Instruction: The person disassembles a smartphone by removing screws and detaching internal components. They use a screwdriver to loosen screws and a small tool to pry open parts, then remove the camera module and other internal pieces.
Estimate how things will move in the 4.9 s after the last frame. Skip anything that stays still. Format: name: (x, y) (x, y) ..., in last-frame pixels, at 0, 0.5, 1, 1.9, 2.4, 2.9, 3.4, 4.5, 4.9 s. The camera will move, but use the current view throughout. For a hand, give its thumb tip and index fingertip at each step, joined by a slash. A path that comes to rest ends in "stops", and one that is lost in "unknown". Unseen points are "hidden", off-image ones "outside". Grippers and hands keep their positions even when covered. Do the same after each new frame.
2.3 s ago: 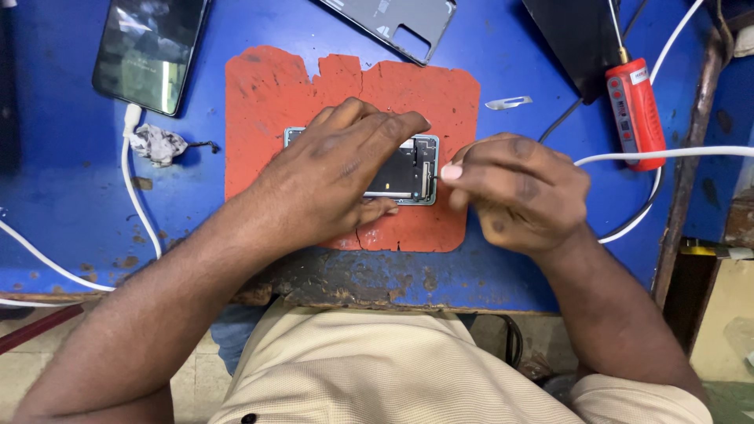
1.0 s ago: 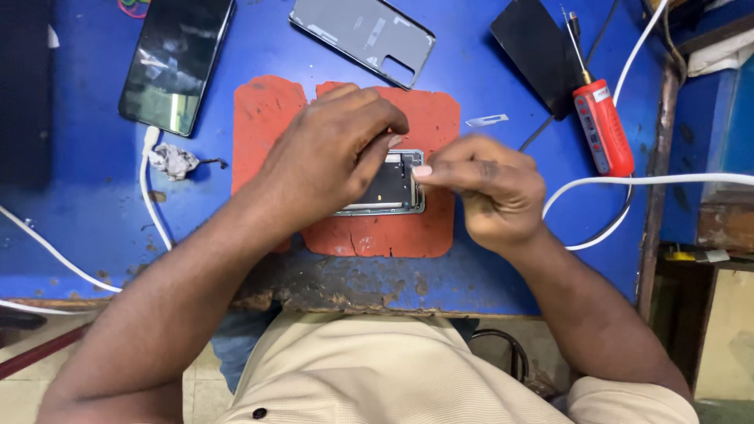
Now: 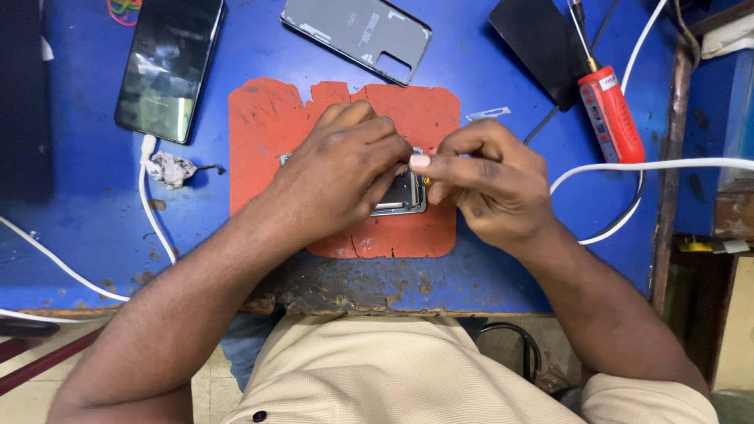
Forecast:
opened smartphone: (383, 191) (354, 182) (321, 181) (373, 187) (366, 186) (367, 188) (367, 187) (369, 185) (353, 181)
orange precision screwdriver: (429, 180) (461, 171) (502, 156) (433, 178) hidden hidden hidden (414, 184) (434, 177)
left hand: (394, 174)/(403, 158) (410, 190)/(415, 175) (422, 180)/(416, 174) (390, 186)/(391, 164) (390, 185)/(388, 162) (391, 182)/(389, 163) (390, 180)/(390, 164) (389, 179)/(393, 163) (402, 198)/(406, 172)
right hand: (437, 178)/(421, 161) (466, 156)/(468, 140) (497, 159)/(521, 131) (437, 164)/(436, 152) (423, 191)/(413, 197) (433, 184)/(408, 178) (433, 174)/(409, 170) (424, 171)/(409, 163) (447, 166)/(443, 147)

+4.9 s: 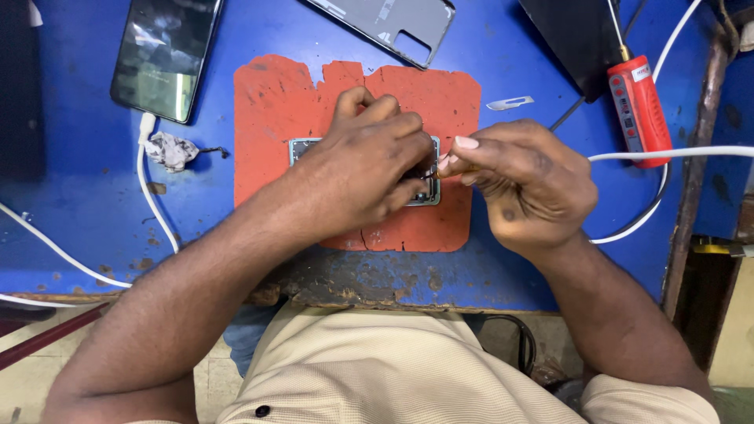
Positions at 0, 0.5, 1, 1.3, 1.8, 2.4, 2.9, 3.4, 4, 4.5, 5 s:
opened smartphone: (365, 172) (384, 177) (384, 177) (384, 177) (384, 177) (365, 175) (365, 175) (338, 166) (389, 178) stops
orange precision screwdriver: (454, 171) (465, 178) (448, 201) (446, 200) hidden hidden hidden (468, 192) (542, 155) (483, 165) (467, 170)
left hand: (415, 190)/(420, 163) (382, 111)/(381, 107) (395, 120)/(389, 114) (404, 168)/(410, 144) (399, 173)/(401, 157) (408, 186)/(419, 168) (402, 188)/(419, 169) (426, 211)/(433, 184) (441, 197)/(439, 181) (394, 115)/(391, 109) (416, 148)/(412, 135)
right hand: (467, 159)/(466, 140) (458, 165)/(451, 150) (452, 202)/(441, 207) (466, 209)/(446, 211) (475, 193)/(452, 194) (472, 192)/(445, 201) (464, 191)/(442, 192) (492, 179)/(481, 169) (536, 153)/(575, 124) (472, 150)/(480, 136) (463, 154)/(466, 147)

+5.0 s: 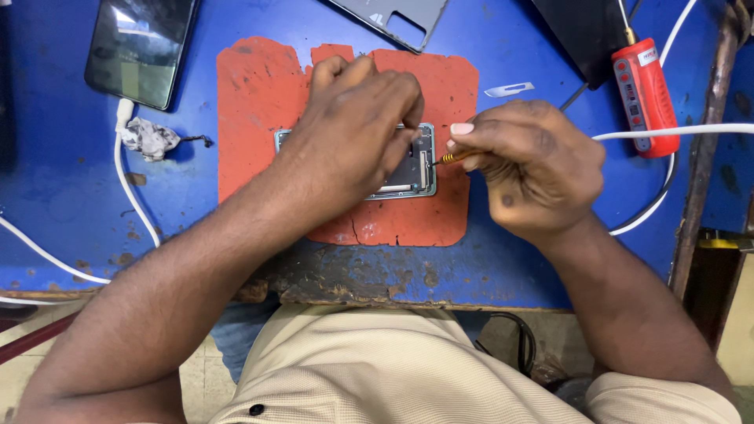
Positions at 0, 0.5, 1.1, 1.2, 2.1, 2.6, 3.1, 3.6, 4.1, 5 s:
opened smartphone: (383, 168) (357, 163) (356, 164) (357, 163) (382, 163) stops
orange precision screwdriver: (464, 154) (457, 157) (448, 160) (453, 160) (469, 109) hidden hidden hidden (469, 119) (469, 119)
black speaker module: (425, 159) (425, 159) (425, 159) (425, 159) (425, 159) (418, 173) (415, 179) (438, 155) (435, 181) (473, 47)
left hand: (410, 134)/(406, 120) (410, 169)/(423, 147) (411, 167)/(419, 149) (412, 167)/(419, 151) (387, 140)/(379, 107) (366, 212)/(386, 125) (365, 211)/(371, 100) (366, 212)/(375, 99) (365, 212)/(377, 105) (362, 213)/(378, 110)
right hand: (460, 138)/(463, 128) (460, 149)/(450, 143) (459, 147)/(448, 136) (464, 144)/(451, 132) (477, 121)/(457, 88) (446, 161)/(420, 149) (430, 174)/(411, 152) (462, 163)/(459, 149) (452, 167)/(436, 168) (494, 69)/(489, 42)

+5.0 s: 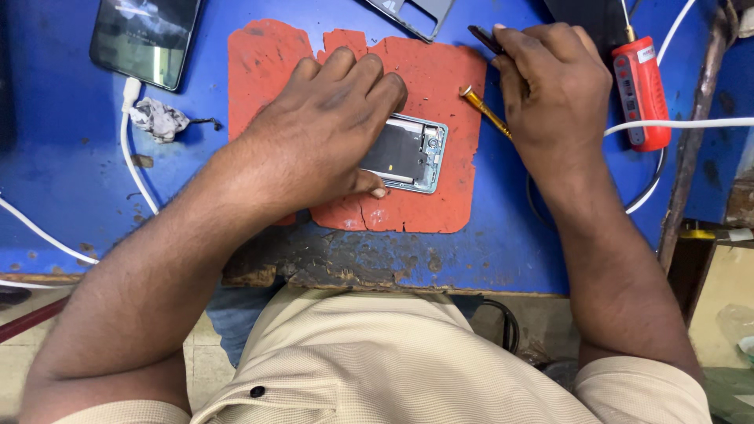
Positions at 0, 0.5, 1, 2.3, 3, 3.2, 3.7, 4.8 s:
opened smartphone: (389, 151) (383, 148) (408, 150) (422, 150) stops
orange precision screwdriver: (492, 118) (491, 110) (572, 67) (459, 163) (411, 183) (412, 184) (411, 180) hidden
left hand: (372, 200)/(392, 99) (363, 193)/(369, 99) (387, 190)/(393, 109) (360, 174)/(388, 111) (369, 194)/(383, 145) (367, 187)/(379, 151) (367, 190)/(380, 159) (366, 195)/(371, 156)
right hand: (503, 63)/(501, 36) (494, 125)/(495, 74) (560, 73)/(580, 55) (443, 173)/(466, 134) (405, 198)/(419, 178) (406, 203)/(412, 194) (411, 196)/(421, 176) (401, 205)/(411, 177)

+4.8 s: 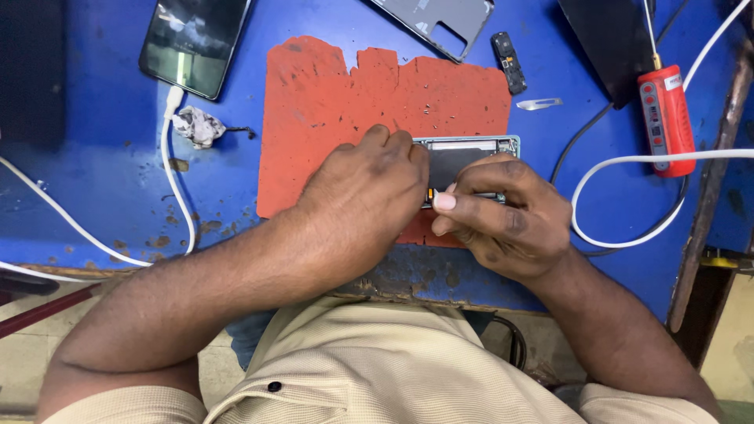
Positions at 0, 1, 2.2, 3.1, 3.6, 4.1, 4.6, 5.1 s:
orange precision screwdriver: hidden hidden (431, 206) (432, 200) (459, 199) (486, 199) (526, 184) (539, 171)
blue camera lens cover: hidden hidden (328, 66) (312, 69) stops
left hand: (389, 211)/(397, 173) (384, 213)/(393, 183) (304, 51)/(315, 29) (405, 166)/(420, 155) (406, 166)/(423, 158) (411, 197)/(429, 180) (422, 207)/(424, 192) (427, 194)/(424, 177)
right hand: (426, 223)/(441, 198) (426, 226)/(442, 195) (431, 216)/(421, 223) (458, 205)/(441, 193) (463, 194)/(444, 186) (485, 183)/(492, 170) (507, 179)/(543, 153) (523, 174)/(576, 144)

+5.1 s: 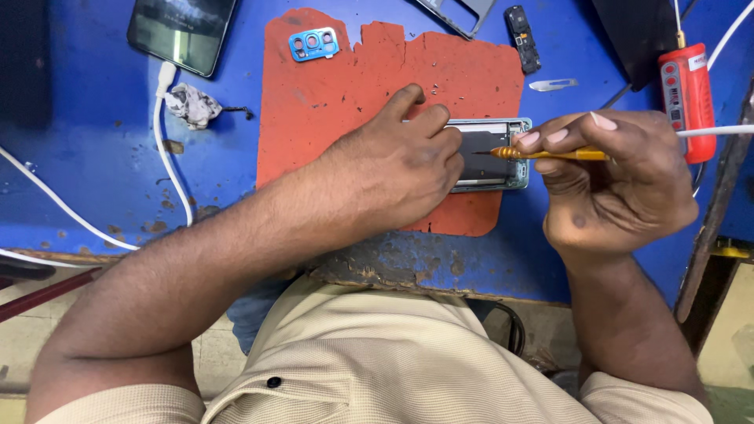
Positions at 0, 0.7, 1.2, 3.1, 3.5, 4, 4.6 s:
opened smartphone: (474, 155) (474, 155) (474, 155) (474, 155) (474, 155) (474, 155) (455, 142)
orange precision screwdriver: (554, 154) (467, 164) hidden hidden hidden hidden (444, 172)
left hand: (433, 178)/(430, 160) (404, 81)/(412, 67) (423, 84)/(430, 72) unknown
right hand: (536, 157)/(596, 125) (465, 158)/(484, 138) (460, 169)/(438, 179) (476, 167)/(451, 153) (468, 168)/(442, 170) (481, 170)/(448, 159) (475, 166)/(453, 149)

